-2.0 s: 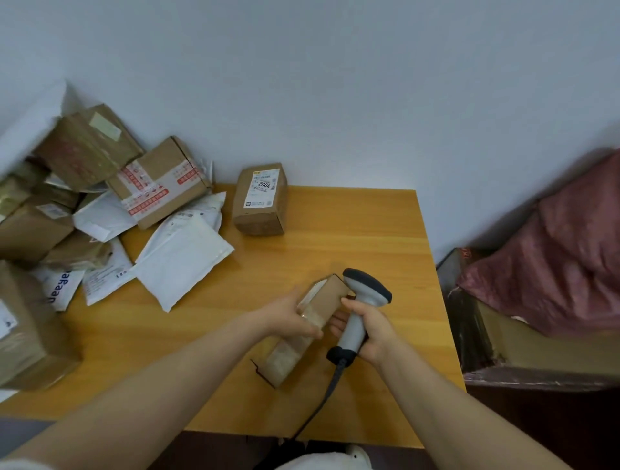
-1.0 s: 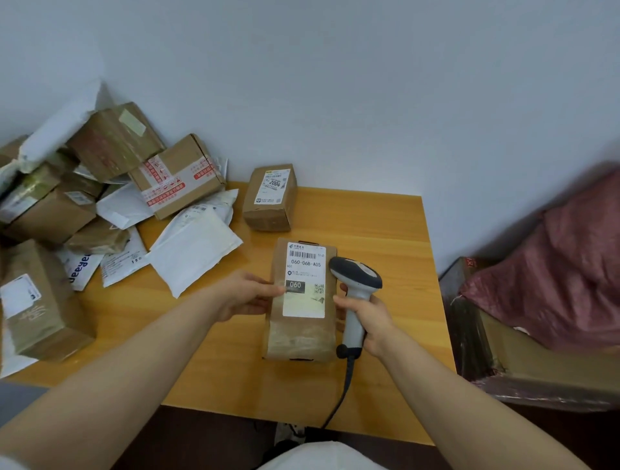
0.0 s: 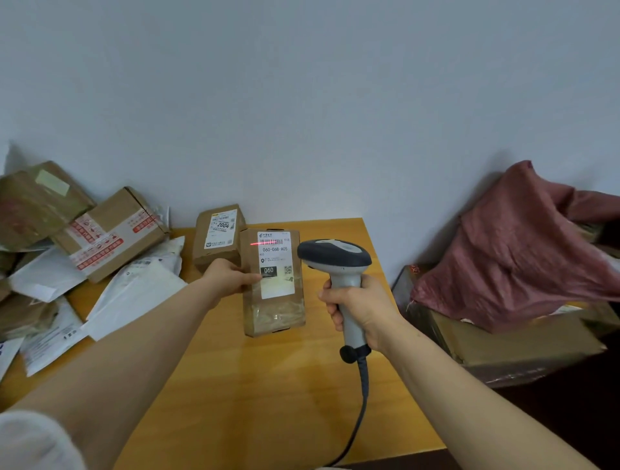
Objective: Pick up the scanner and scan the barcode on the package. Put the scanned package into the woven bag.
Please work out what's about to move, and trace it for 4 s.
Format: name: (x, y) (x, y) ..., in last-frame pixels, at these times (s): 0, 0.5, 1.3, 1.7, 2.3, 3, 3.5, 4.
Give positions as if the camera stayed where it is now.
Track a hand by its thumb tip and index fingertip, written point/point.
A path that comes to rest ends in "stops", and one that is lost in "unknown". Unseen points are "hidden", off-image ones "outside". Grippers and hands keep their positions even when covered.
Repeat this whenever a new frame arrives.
gray handheld barcode scanner: (342, 281) (358, 281) outside outside outside outside (440, 306) (330, 274)
flat cardboard box with D60 label: (272, 281) (296, 279) outside outside outside outside stops
left hand: (261, 278)/(254, 276) (280, 278)/(271, 276) outside outside (609, 210)/(600, 213) (538, 257)/(521, 240) (286, 281)/(279, 266) (241, 256)/(199, 229)
right hand: (319, 295)/(326, 295) (332, 292)/(338, 290) outside outside outside (598, 319)/(597, 317) (413, 311)/(409, 308) (309, 279)/(309, 277)

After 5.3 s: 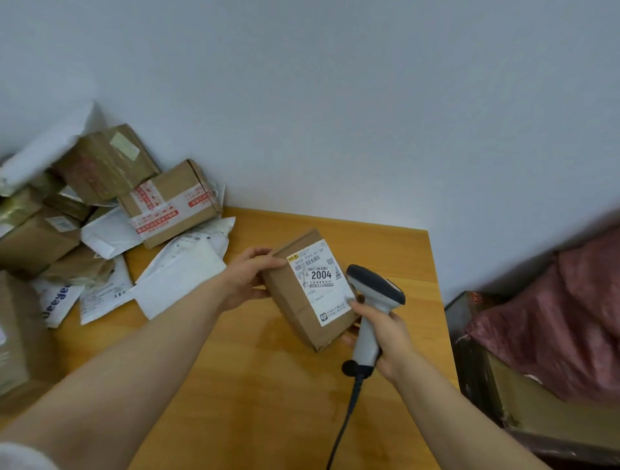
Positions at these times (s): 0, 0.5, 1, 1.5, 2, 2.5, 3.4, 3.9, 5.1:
gray handheld barcode scanner: (372, 310) (341, 294) (349, 288) (347, 280) (471, 298) outside outside outside outside
small cardboard box with 2004 label: (312, 289) (246, 243) (238, 243) (243, 237) (337, 220) outside outside outside outside
red woven bag: (562, 320) (562, 320) (562, 320) (562, 320) (562, 320) (562, 320) (562, 320) outside outside
left hand: (286, 265)/(278, 254) (217, 220)/(192, 206) (212, 217)/(183, 200) (221, 209)/(193, 192) (303, 197)/(293, 204) outside outside outside outside
right hand: (345, 304)/(352, 306) (307, 312)/(314, 310) (313, 307)/(324, 311) (312, 296)/(324, 300) (431, 291)/(435, 290) outside outside outside outside

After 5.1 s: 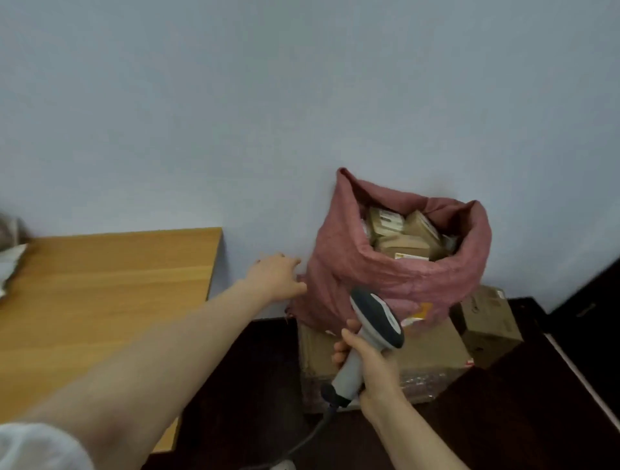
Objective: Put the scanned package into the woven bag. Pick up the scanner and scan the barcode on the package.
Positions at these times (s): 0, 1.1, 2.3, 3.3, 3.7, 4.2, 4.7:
gray handheld barcode scanner: (368, 339) outside outside outside outside outside outside
left hand: (307, 283)/(300, 258) outside outside outside outside outside outside
right hand: (340, 336)/(341, 330) outside outside outside outside outside outside

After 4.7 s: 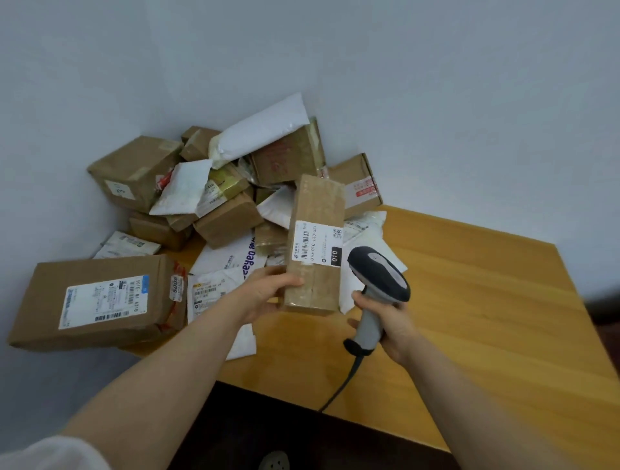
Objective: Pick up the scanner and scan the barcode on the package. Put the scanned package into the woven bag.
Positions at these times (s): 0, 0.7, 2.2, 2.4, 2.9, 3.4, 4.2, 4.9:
gray handheld barcode scanner: (376, 293) (413, 283) outside outside outside outside outside outside
long cardboard box with 010 label: (316, 244) (323, 238) (536, 281) outside outside outside outside outside
left hand: (308, 285)/(301, 274) (307, 245)/(294, 223) (533, 307)/(494, 291) outside outside outside outside outside
right hand: (346, 298)/(352, 287) (392, 303)/(405, 305) (599, 353)/(593, 348) outside outside outside outside outside

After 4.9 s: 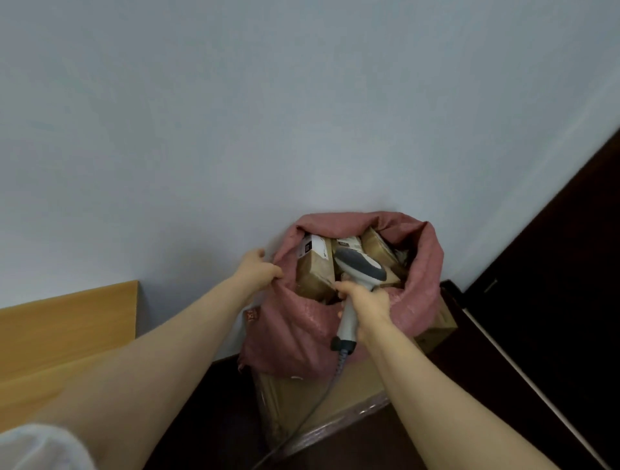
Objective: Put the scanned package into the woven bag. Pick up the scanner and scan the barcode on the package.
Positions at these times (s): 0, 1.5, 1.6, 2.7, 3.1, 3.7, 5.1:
red woven bag: (334, 296) hidden hidden hidden hidden (331, 321) (331, 321)

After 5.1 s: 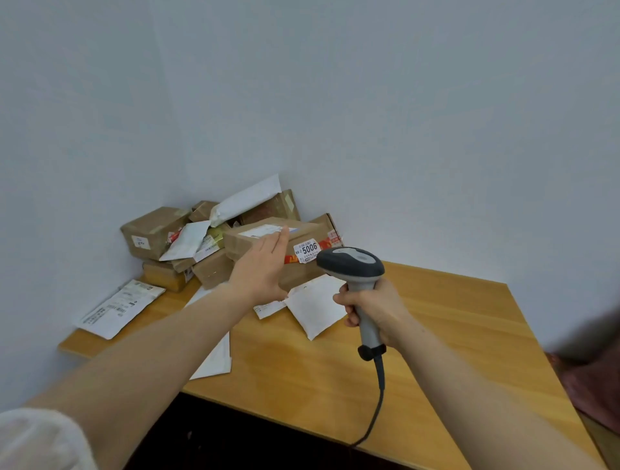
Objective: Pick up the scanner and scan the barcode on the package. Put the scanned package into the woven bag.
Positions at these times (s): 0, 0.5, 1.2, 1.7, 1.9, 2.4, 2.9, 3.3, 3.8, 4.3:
gray handheld barcode scanner: (356, 284) (366, 284) (538, 368) outside outside outside outside outside outside outside
cardboard box with orange tape and 5006 label: (279, 250) (279, 250) (459, 303) outside outside outside outside outside outside outside
red woven bag: (593, 388) (593, 388) (593, 388) (593, 388) (593, 388) (593, 388) (593, 388) outside outside outside
left hand: (294, 290)/(287, 220) (294, 286)/(290, 219) (434, 351)/(451, 278) outside outside outside outside outside outside outside
right hand: (334, 300)/(341, 297) (342, 298)/(350, 298) (510, 345)/(512, 352) outside outside outside outside outside outside outside

